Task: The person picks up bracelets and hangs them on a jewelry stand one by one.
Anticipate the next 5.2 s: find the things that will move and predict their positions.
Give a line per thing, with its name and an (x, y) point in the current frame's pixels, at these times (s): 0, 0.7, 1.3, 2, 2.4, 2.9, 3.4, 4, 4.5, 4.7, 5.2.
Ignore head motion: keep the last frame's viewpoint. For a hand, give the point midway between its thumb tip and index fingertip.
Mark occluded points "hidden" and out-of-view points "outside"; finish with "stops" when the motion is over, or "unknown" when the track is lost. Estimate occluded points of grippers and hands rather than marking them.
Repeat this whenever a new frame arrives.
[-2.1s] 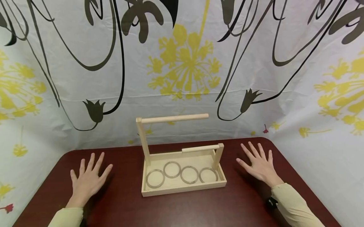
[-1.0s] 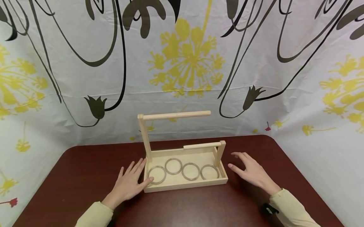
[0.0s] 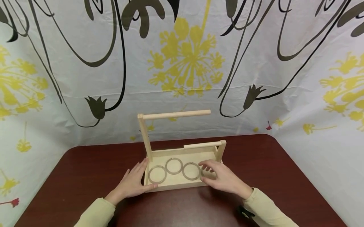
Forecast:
translucent pink bracelet: (158, 175) (158, 175) (158, 175) (158, 175) (158, 175) (157, 174) (157, 172) (159, 169) (160, 168) (162, 165) (169, 159)
right hand: (203, 172) (176, 172) (162, 170) (157, 174) (157, 175) (157, 175) (158, 172) (158, 170) (159, 167) (160, 165) (169, 159)

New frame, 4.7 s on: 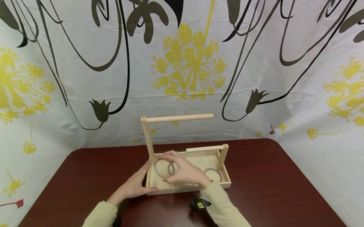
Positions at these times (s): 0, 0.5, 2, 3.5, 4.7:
translucent pink bracelet: (164, 168) (172, 162) (213, 134) (202, 122) (180, 121)
right hand: (162, 169) (171, 162) (211, 134) (202, 120) (181, 122)

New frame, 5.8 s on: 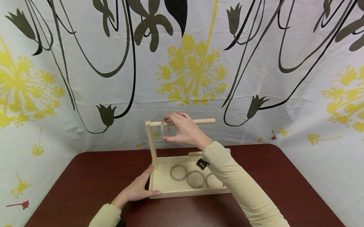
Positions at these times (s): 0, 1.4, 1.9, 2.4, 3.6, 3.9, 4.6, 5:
right hand: (166, 129) (166, 127) (167, 137) (168, 148) (172, 173) (174, 173) (177, 169) (179, 169)

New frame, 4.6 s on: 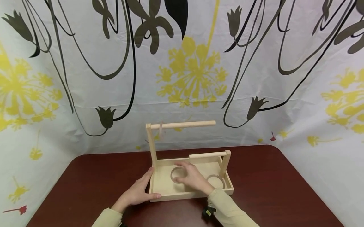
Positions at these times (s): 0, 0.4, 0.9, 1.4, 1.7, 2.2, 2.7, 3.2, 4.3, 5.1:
translucent pink bracelet: (179, 175) (179, 175) (179, 174) (178, 174) (179, 175) (177, 177) (174, 176) (172, 177) (179, 170) (200, 164)
right hand: (178, 171) (179, 171) (179, 173) (178, 175) (179, 175) (178, 176) (174, 176) (171, 177) (178, 169) (198, 164)

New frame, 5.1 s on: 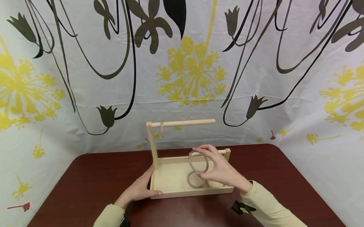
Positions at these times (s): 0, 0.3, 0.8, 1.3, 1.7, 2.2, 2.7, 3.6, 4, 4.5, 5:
translucent pink bracelet: (198, 161) (206, 152) (214, 139) (215, 127) (212, 126) (209, 127) (203, 127) (188, 129) (181, 129) (176, 128) (175, 129)
right hand: (197, 162) (205, 152) (214, 137) (216, 125) (213, 124) (209, 126) (205, 126) (191, 128) (183, 128) (178, 128) (177, 128)

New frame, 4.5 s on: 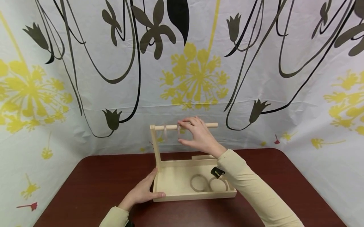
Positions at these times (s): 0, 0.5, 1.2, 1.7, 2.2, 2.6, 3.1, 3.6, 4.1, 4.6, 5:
right hand: (181, 131) (180, 131) (193, 141) (199, 155) (202, 166) (202, 172) (203, 176) (199, 180) (197, 182) stops

